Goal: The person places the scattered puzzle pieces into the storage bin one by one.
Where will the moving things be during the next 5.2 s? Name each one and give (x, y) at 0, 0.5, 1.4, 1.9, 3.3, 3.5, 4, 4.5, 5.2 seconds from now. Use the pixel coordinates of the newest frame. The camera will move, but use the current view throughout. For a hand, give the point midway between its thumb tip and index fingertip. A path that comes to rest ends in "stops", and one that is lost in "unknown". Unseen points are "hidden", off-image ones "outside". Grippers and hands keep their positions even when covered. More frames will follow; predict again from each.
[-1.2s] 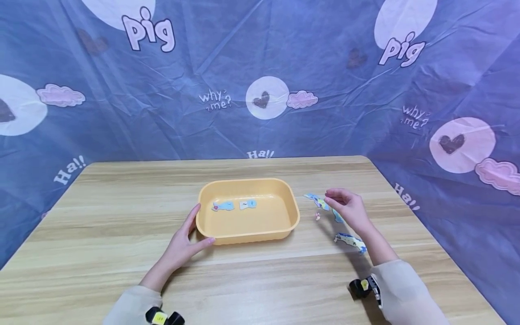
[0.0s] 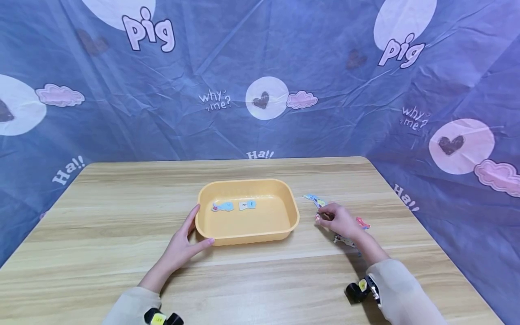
small pink and white puzzle piece: (318, 218) (318, 217) (317, 216) (318, 215) (323, 201) (323, 199) (318, 190) (302, 178) (281, 179)
right hand: (323, 218) (323, 220) (322, 220) (323, 217) (328, 201) (329, 200) (323, 191) (307, 179) (286, 180)

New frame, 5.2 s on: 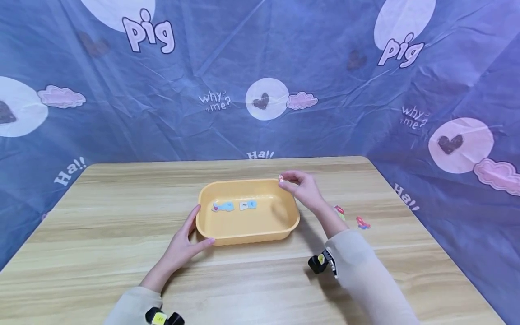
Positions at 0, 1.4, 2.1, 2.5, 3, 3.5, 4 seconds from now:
small pink and white puzzle piece: (281, 179) (260, 190) (259, 193) (260, 195) (262, 198) (262, 200) (262, 204)
right hand: (286, 180) (263, 192) (261, 195) (262, 196) (264, 201) (267, 203) (268, 206)

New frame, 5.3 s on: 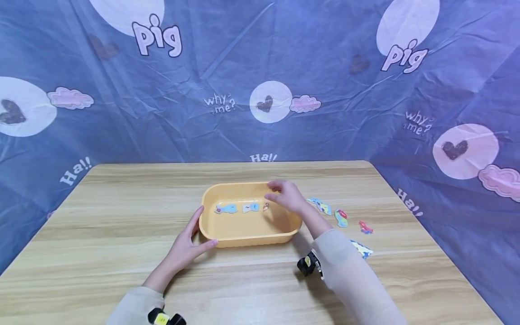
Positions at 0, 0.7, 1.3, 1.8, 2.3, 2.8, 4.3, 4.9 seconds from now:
right hand: (271, 191) (281, 183) (306, 180) (322, 184) (338, 185) (351, 189) (336, 193) (328, 198)

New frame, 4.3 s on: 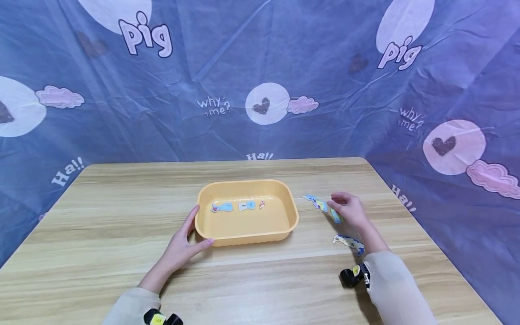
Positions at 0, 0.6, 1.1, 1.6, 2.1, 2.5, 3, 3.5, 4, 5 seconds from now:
blue and yellow puzzle piece: (318, 203) (318, 203) (316, 206) (316, 205) (316, 205) (316, 203) (315, 204) (317, 195) (322, 189) (321, 182)
right hand: (337, 200) (329, 205) (328, 206) (327, 206) (327, 206) (327, 204) (327, 204) (328, 194) (335, 188) (334, 181)

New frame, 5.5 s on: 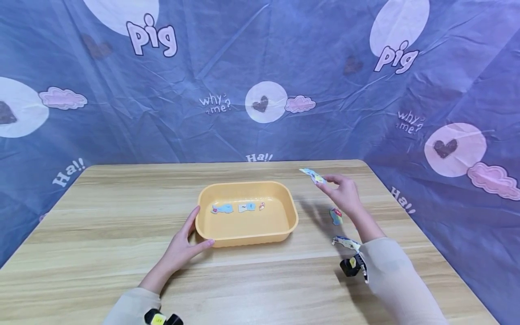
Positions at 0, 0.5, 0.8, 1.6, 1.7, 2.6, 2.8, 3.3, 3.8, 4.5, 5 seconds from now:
blue and yellow puzzle piece: (314, 176) (299, 176) (289, 178) (266, 186) (262, 187) (240, 199) (236, 202) (229, 208) (226, 212) (224, 214) (223, 216)
right hand: (326, 181) (311, 180) (300, 183) (277, 191) (273, 192) (250, 203) (246, 205) (239, 211) (235, 217) (234, 220) (236, 222)

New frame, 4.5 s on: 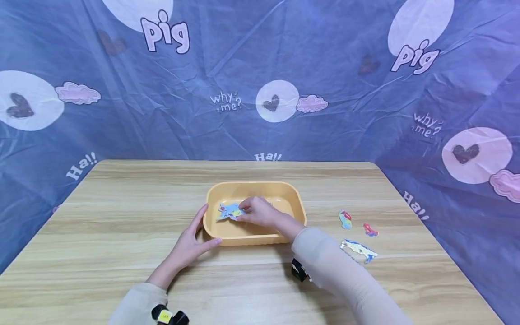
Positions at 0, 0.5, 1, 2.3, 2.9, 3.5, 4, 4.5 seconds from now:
right hand: (242, 220) (244, 222) (241, 222) (245, 208) (255, 203) (274, 196) (294, 192) (312, 192)

